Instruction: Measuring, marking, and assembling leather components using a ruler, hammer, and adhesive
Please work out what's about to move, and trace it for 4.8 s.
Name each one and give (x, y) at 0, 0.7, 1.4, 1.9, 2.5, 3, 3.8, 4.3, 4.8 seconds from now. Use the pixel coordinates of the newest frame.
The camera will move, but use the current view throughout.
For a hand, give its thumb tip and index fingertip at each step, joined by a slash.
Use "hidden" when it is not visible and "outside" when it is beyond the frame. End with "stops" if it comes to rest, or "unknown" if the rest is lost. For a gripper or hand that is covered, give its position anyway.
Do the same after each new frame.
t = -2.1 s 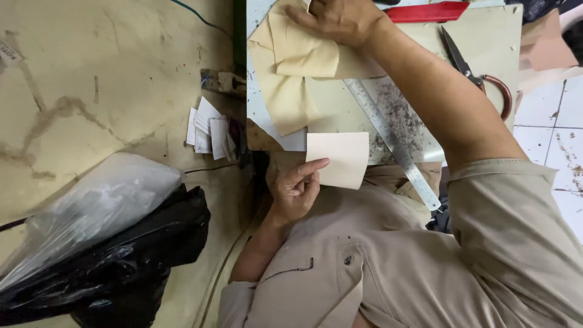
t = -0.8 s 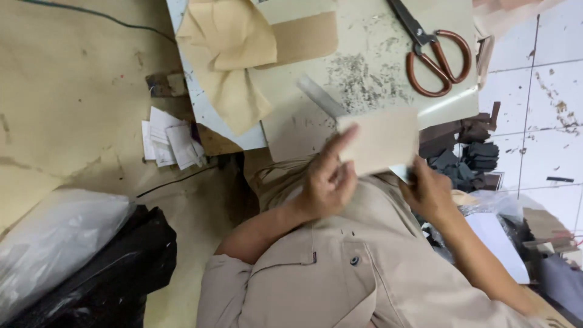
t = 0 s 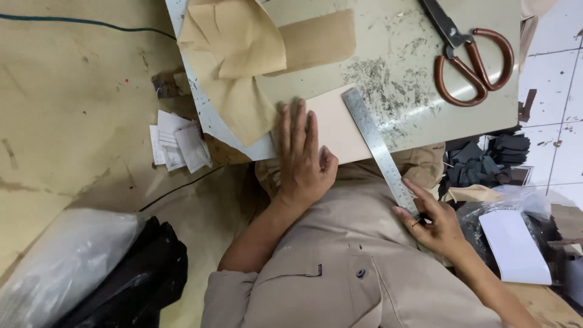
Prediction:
steel ruler: (391, 171) (382, 172) (368, 180) (366, 176) (365, 179) stops
thin gold marking pen: (417, 222) hidden hidden hidden hidden hidden (423, 137) (410, 103) (392, 90)
left hand: (323, 147)/(313, 112) (352, 129)/(341, 104) (363, 142)/(346, 102) (363, 141)/(346, 103) (364, 144)/(345, 103) (363, 145)/(344, 105) stops
right hand: (399, 210)/(403, 176) (402, 209)/(395, 191) (376, 207)/(368, 201) (369, 206)/(363, 205) (369, 206)/(365, 208) (369, 207)/(364, 208) (419, 115)/(403, 100) (384, 95)/(374, 88) (367, 91)/(372, 87)

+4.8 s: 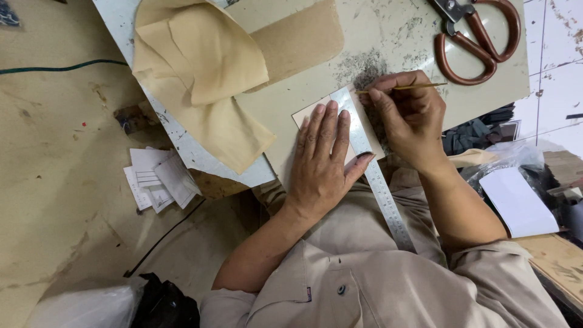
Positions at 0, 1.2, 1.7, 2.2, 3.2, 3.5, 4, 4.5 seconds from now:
steel ruler: (381, 189) (381, 189) (381, 189) (381, 189) (358, 208) (349, 210) (346, 204) (346, 203)
thin gold marking pen: (403, 87) (397, 91) (394, 91) (392, 92) (373, 219) (362, 221) stops
left hand: (373, 155)/(346, 113) (375, 155)/(348, 112) (374, 155)/(347, 112) (374, 154)/(348, 112) (324, 160)/(313, 143) (320, 163)/(308, 143) (327, 165)/(312, 143) (327, 165)/(312, 143)
right hand: (372, 93)/(378, 87) (382, 90)/(377, 90) (382, 85)/(374, 87) (381, 86)/(372, 88) (355, 216)/(356, 183) (342, 218)/(344, 185) stops

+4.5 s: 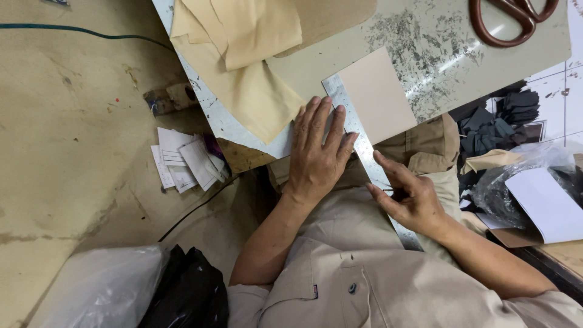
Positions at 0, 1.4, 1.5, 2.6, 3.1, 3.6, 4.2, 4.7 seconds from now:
steel ruler: (376, 174) (379, 177) (379, 177) (379, 177) (379, 177) (404, 171) (438, 58) (436, 48)
thin gold marking pen: (392, 190) (456, 130) (452, 127) (380, 71) (385, 68) (422, 63) (466, 56) (461, 48)
left hand: (357, 131)/(344, 108) (367, 139)/(344, 111) (367, 139)/(345, 111) (369, 140)/(346, 111) (369, 140)/(347, 111) (371, 135)/(341, 110) (367, 122)/(350, 106) (366, 117)/(356, 95)
right hand: (374, 189)/(375, 155) (441, 133)/(419, 150) (453, 115)/(422, 132) (355, 78)/(357, 75) (365, 76)/(369, 70) (402, 191)/(403, 153) (458, 67)/(436, 40) (455, 54)/(433, 34)

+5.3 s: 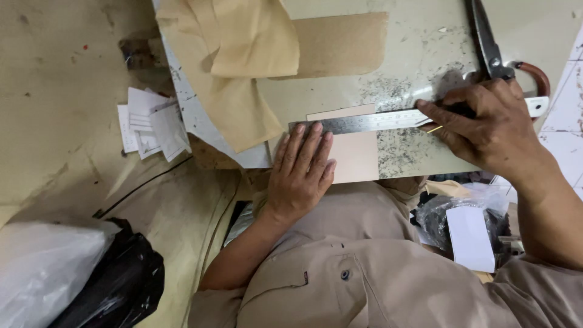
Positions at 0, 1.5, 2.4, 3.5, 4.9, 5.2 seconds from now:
thin gold marking pen: (437, 128) (439, 123) (436, 124) (436, 124) hidden (362, 119)
left hand: (333, 160)/(331, 136) (333, 159)/(332, 136) (365, 157)/(363, 134) (364, 155)/(366, 132) stops
right hand: (435, 128)/(422, 103) (433, 125)/(421, 98) (433, 123)/(419, 98) (435, 121)/(419, 97) (450, 112)/(438, 91) (363, 123)/(353, 120)

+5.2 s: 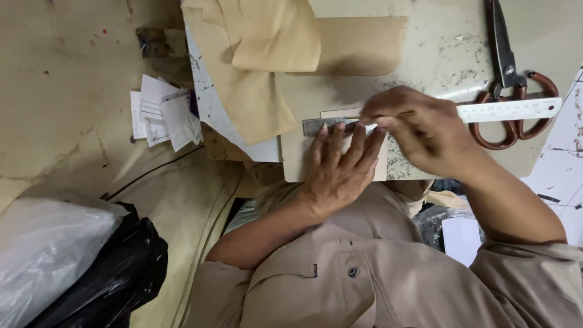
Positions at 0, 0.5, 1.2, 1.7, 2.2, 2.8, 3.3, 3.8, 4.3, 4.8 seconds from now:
steel ruler: (431, 117) (431, 117) (431, 117) (431, 117) (431, 117) (431, 117) (431, 117) (431, 117) (450, 126) (463, 149)
thin gold marking pen: (383, 118) (361, 122) (461, 96) (432, 97) (360, 114) (361, 118) (415, 115) hidden hidden hidden
left hand: (377, 154)/(383, 132) (373, 157)/(373, 136) (375, 148)/(384, 130) (377, 153)/(384, 131) (375, 155)/(379, 133) (373, 155)/(374, 133) (378, 151)/(383, 130) (376, 155)/(383, 132) (375, 160)/(346, 133) (361, 147)/(339, 140)
right hand: (384, 122)/(374, 119) (345, 123)/(342, 121) (463, 92)/(459, 94) (431, 96)/(426, 94) (361, 121)/(348, 111) (354, 122)/(349, 122) (416, 125)/(403, 113) (446, 116)/(436, 114) (459, 142)/(468, 134) (421, 180)/(448, 149)

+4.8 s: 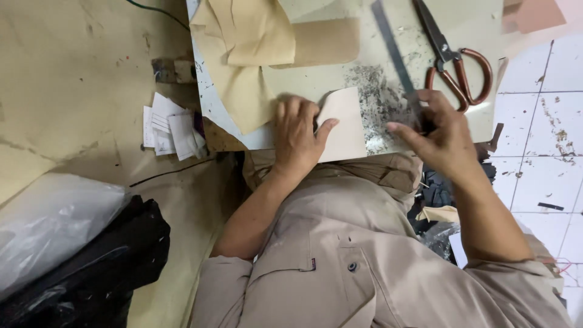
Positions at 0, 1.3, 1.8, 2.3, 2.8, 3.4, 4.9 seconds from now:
pale beige leather piece: (339, 128) (344, 240) (350, 211) (349, 133) (348, 126) stops
steel ruler: (413, 98) hidden hidden (392, 159) (380, 177) (375, 173) (376, 161)
thin gold marking pen: hidden hidden (423, 212) (395, 170) hidden hidden (393, 95)
left hand: (336, 122)/(316, 116) (313, 273)/(312, 260) (328, 210)/(323, 201) (338, 106)/(333, 99) (342, 99)/(343, 95) (358, 104)/(347, 86) (357, 102)/(345, 84)
right hand: (386, 133)/(402, 104) (436, 215)/(441, 208) (390, 215)/(394, 214) (374, 169)/(385, 168) (373, 190)/(380, 161) (364, 184)/(371, 153) (373, 95)/(385, 93)

